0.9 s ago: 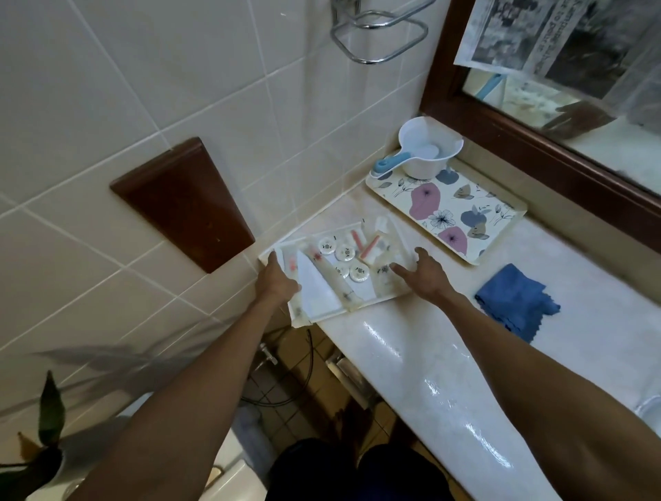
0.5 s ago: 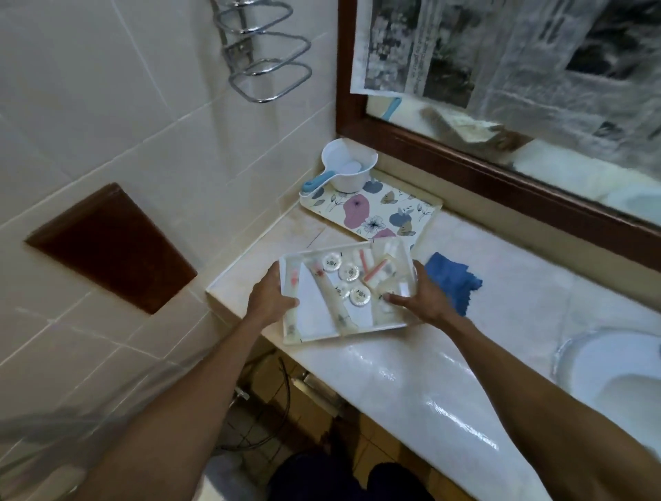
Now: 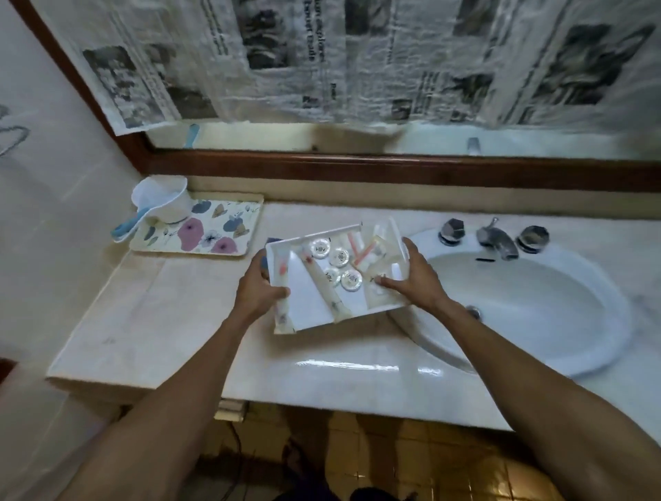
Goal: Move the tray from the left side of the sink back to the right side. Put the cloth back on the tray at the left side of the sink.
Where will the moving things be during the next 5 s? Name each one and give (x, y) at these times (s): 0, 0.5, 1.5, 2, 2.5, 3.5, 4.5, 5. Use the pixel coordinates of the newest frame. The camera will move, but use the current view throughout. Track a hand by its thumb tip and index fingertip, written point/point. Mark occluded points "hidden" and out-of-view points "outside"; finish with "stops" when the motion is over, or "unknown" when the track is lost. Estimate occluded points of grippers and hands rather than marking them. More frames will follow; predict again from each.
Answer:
white tray of toiletries: (336, 275) (533, 310) (656, 253) (649, 252) (643, 249) (648, 245) stops
left hand: (286, 294)/(271, 254) (487, 313)/(472, 263) (626, 241)/(606, 209) (643, 239)/(592, 219) (640, 231)/(588, 219) (638, 216)/(629, 210) (294, 267)/(294, 274) (274, 254)/(265, 258)
right hand: (375, 279)/(402, 239) (607, 339)/(654, 306) outside outside outside outside (356, 268)/(356, 258) (319, 250)/(324, 238)

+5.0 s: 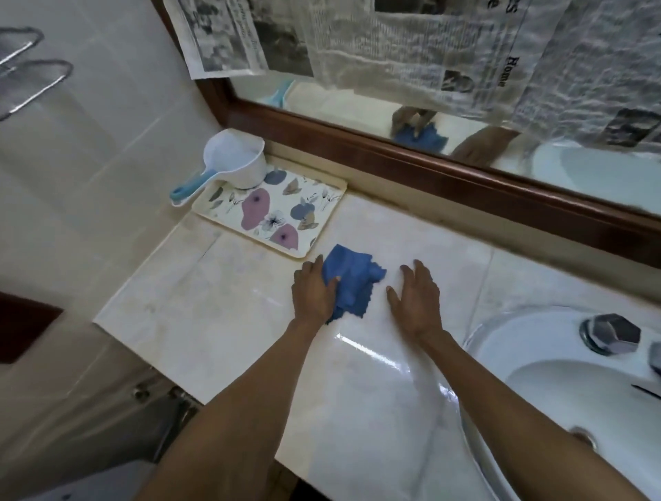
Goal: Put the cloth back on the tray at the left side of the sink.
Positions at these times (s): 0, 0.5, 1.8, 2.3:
blue cloth: (351, 279) (350, 279) (289, 215) (273, 257)
left hand: (336, 273)/(324, 272) (327, 259)/(336, 245) (303, 230)/(306, 222) (332, 363)/(345, 346)
right hand: (394, 287)/(406, 270) (398, 264)/(406, 256) (371, 276)/(389, 256) (432, 420)/(428, 405)

